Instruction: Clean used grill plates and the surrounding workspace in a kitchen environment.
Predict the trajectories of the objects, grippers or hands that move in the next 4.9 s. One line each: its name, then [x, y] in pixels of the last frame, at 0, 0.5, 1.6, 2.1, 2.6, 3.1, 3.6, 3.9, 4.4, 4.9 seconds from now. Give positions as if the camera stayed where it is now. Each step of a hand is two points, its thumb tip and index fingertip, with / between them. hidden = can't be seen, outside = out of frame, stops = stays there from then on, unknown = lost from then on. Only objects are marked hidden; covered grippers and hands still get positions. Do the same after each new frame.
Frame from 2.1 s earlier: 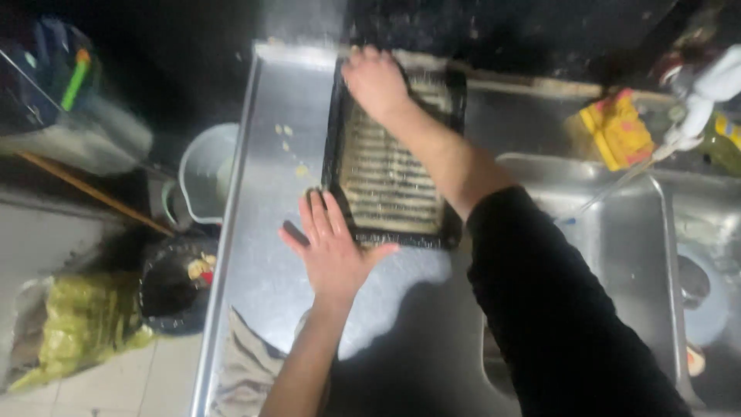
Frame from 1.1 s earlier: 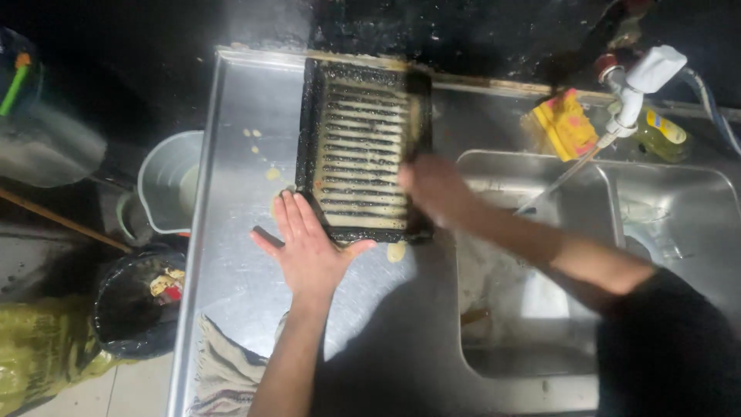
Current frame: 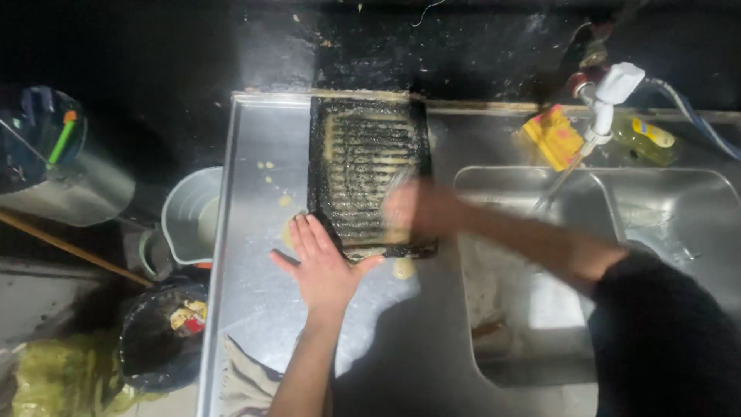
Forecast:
black ridged grill plate: [372, 176] [372, 176] [372, 176] [372, 176] [344, 206] [405, 248] [438, 223] [474, 255] [530, 248] [585, 241]
steel wool scrubber: [401, 188] [379, 127] [382, 98] [394, 147] [484, 269] [484, 269] hidden hidden hidden hidden
left hand: [384, 259]/[304, 217] [383, 257]/[305, 210] [386, 254]/[313, 207] [393, 264]/[319, 207] [377, 307]/[366, 276] [523, 179]/[521, 173] [496, 185]/[477, 158] [513, 235]/[499, 205] [502, 194]/[480, 176] [479, 200]/[443, 191]
right hand: [368, 240]/[361, 227] [369, 172]/[357, 157] [373, 103]/[376, 96] [378, 181]/[379, 166] [470, 181]/[464, 185] [539, 183]/[508, 179] [485, 221]/[484, 210] [519, 251]/[510, 235] [570, 261]/[561, 243] [638, 254]/[646, 227]

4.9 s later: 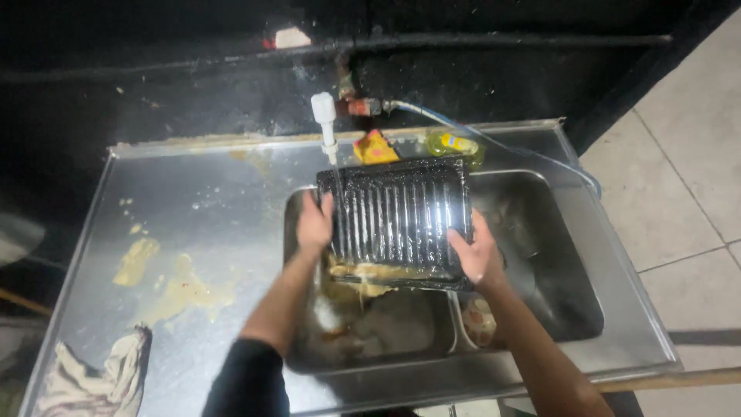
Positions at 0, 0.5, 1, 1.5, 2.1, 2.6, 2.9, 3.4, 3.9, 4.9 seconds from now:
black ridged grill plate: [396, 225] [410, 204] [313, 208] [218, 242] [264, 269] [258, 262] [256, 263] [251, 254] [262, 255] [274, 261]
steel wool scrubber: hidden hidden hidden [357, 219] [256, 267] [232, 281] [238, 271] [244, 284] [247, 233] [279, 264]
left hand: [328, 195]/[308, 189] [373, 201]/[344, 182] [253, 197]/[244, 195] [143, 279]/[126, 270] [197, 296]/[178, 287] [204, 296]/[184, 286] [205, 297]/[186, 288] [202, 292]/[185, 283] [210, 294]/[196, 286] [216, 297]/[199, 287]
right hand: [449, 232]/[461, 205] [451, 235]/[467, 222] [380, 226]/[382, 225] [351, 203]/[359, 191] [262, 288]/[251, 277] [241, 295]/[244, 295] [242, 281]/[240, 284] [250, 294]/[237, 297] [231, 255]/[224, 249] [283, 274]/[273, 267]

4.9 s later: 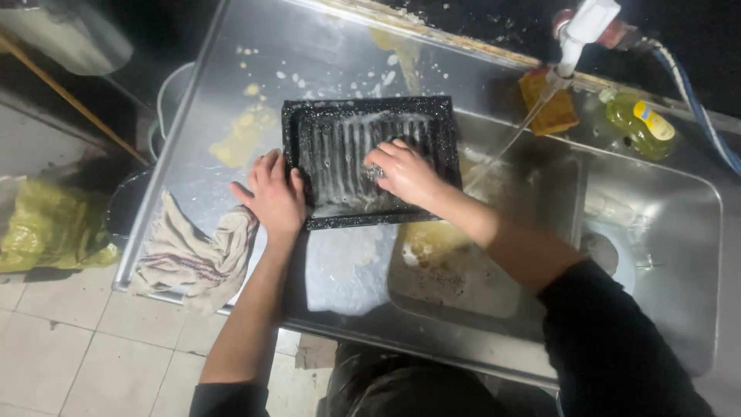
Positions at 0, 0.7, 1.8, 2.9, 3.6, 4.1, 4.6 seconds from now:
black ridged grill plate: [372, 162] [367, 149] [366, 179] [371, 167] [399, 195] [418, 274] [461, 300]
steel wool scrubber: [380, 169] [387, 175] [420, 192] [424, 130] [386, 208] [479, 259] [479, 259]
left hand: [294, 171]/[279, 151] [293, 168]/[275, 142] [358, 171]/[345, 138] [311, 164]/[266, 141] [303, 165]/[276, 139] [309, 184]/[293, 151] [322, 226]/[308, 204]
right hand: [379, 181]/[374, 169] [386, 180]/[373, 170] [415, 198]/[412, 187] [414, 139]/[423, 128] [398, 235]/[387, 226] [455, 260]/[460, 235] [505, 269]/[511, 246]

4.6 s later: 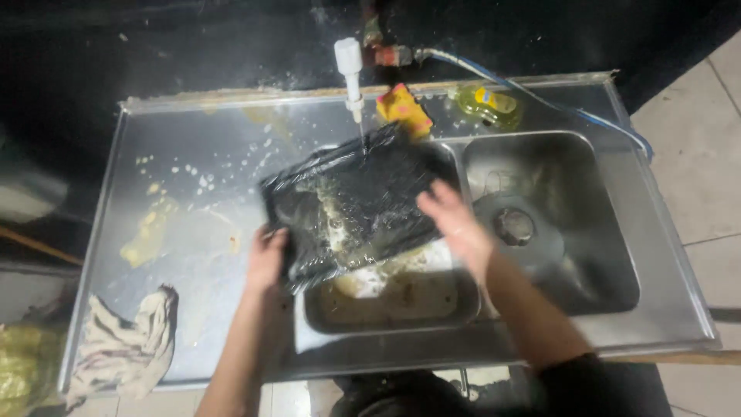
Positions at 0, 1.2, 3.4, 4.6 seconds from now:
black ridged grill plate: [353, 208] [374, 221] [517, 328] [517, 328]
beige striped dishcloth: [123, 344] [123, 344] [64, 380] [263, 294]
left hand: [281, 232]/[270, 224] [264, 222]/[257, 193] [108, 370]/[91, 343] [265, 330]/[258, 321]
right hand: [422, 195]/[429, 181] [461, 197]/[404, 195] [415, 291]/[394, 262] [353, 258]/[331, 247]

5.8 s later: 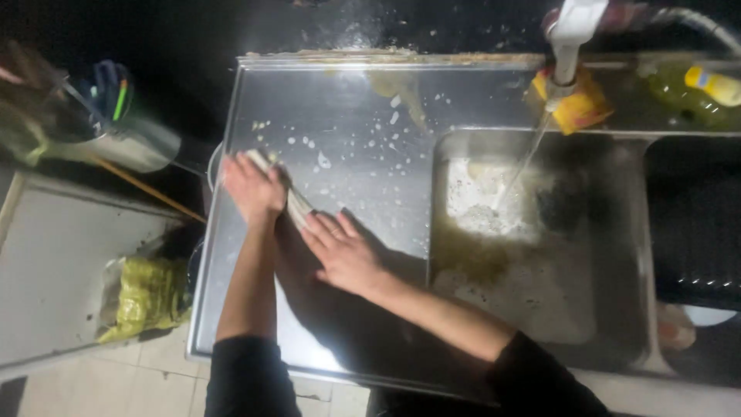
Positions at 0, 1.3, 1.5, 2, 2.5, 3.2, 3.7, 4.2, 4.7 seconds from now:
beige striped dishcloth: [289, 199] [372, 217] [417, 154] [447, 162] [439, 152] [436, 167] [446, 159] [402, 136] [431, 142]
left hand: [273, 170]/[235, 156] [343, 166]/[326, 147] [401, 114]/[403, 91] [442, 129]/[444, 109] [424, 144]/[404, 136] [433, 137]/[420, 128] [426, 126]/[417, 122] [392, 100]/[376, 97] [442, 157]/[432, 139]
right hand: [311, 281]/[304, 232] [402, 236]/[387, 224] [443, 174]/[443, 162] [461, 112]/[458, 113] [456, 116]/[452, 109] [430, 166]/[441, 131] [467, 133]/[488, 106] [413, 153]/[411, 131] [445, 109]/[438, 92]

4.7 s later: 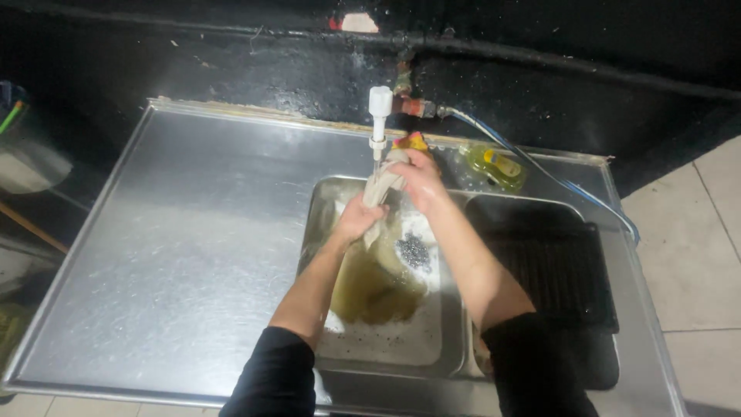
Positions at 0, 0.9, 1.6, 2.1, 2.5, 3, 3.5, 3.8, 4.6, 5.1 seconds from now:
beige striped dishcloth: [380, 195] [393, 231] [382, 212] [369, 208] [396, 248] [349, 263] [185, 286] [165, 300] hidden hidden
left hand: [387, 210]/[385, 195] [378, 211]/[397, 198] [364, 226]/[386, 197] [371, 212]/[367, 208] [408, 249]/[393, 257] [337, 277]/[321, 256] [141, 289]/[141, 277] [119, 282]/[126, 269] outside outside
right hand: [391, 167]/[390, 153] [380, 227]/[383, 230] [389, 226]/[388, 213] [371, 201]/[371, 187] [382, 223]/[384, 223] [364, 269]/[351, 247] [202, 285]/[200, 255] [158, 303]/[151, 249] [131, 236]/[142, 232] unknown

